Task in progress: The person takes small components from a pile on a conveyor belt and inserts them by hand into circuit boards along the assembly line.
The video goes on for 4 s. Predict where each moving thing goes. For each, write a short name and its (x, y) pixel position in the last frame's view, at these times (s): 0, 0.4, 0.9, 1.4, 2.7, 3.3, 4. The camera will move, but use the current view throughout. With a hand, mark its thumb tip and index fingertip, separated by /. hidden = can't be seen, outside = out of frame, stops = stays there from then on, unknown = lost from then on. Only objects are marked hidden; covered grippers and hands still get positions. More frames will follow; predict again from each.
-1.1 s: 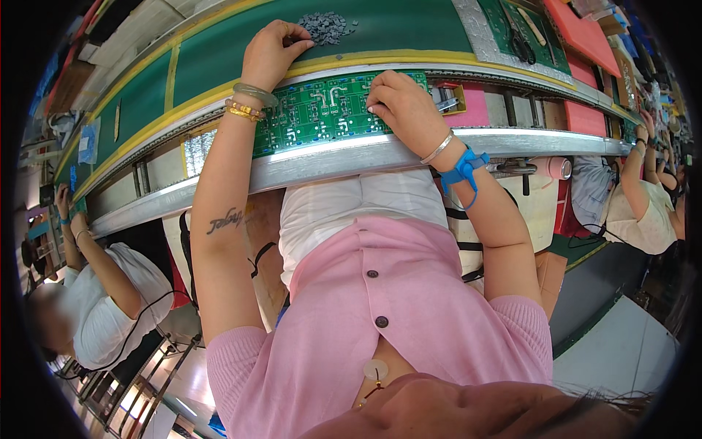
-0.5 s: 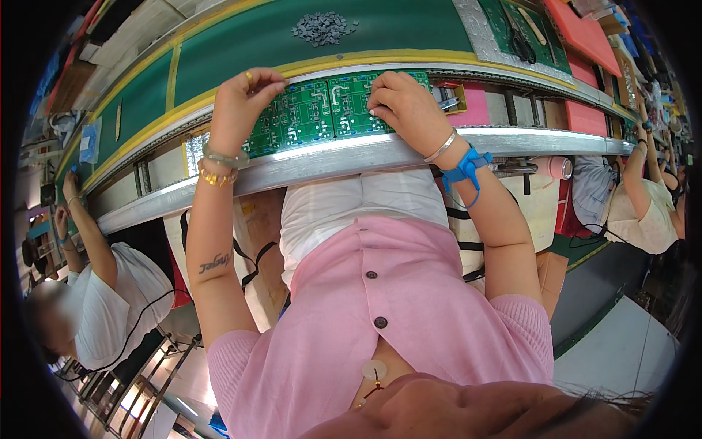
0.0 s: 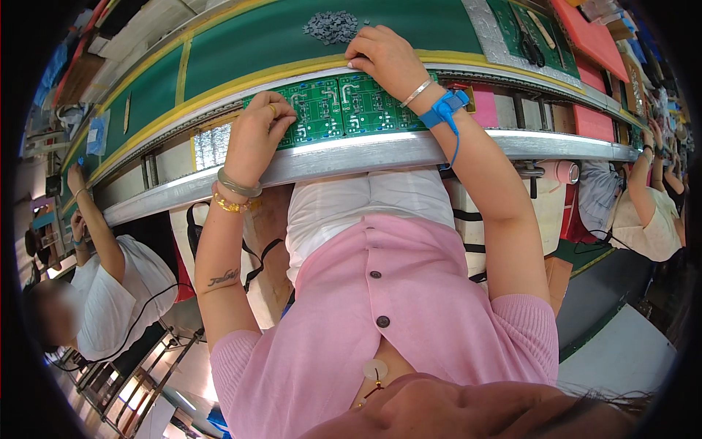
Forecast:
small gray component: (347, 60) (349, 53) (386, 68) (406, 101) hidden hidden hidden
small gray component: hidden hidden hidden (326, 40) (273, 122) (281, 115) hidden
small gray component: hidden hidden hidden hidden (340, 36) (376, 47) (431, 103)
left hand: (292, 120)/(290, 114) (296, 123)/(295, 117) (298, 123)/(297, 117) (325, 42)/(321, 37) (269, 125)/(268, 119) (281, 119)/(279, 113) (341, 58)/(338, 52)
right hand: (352, 60)/(353, 55) (356, 56)/(356, 49) (393, 72)/(394, 65) (415, 102)/(415, 97) (346, 35)/(347, 30) (384, 49)/(381, 42) (438, 104)/(438, 98)

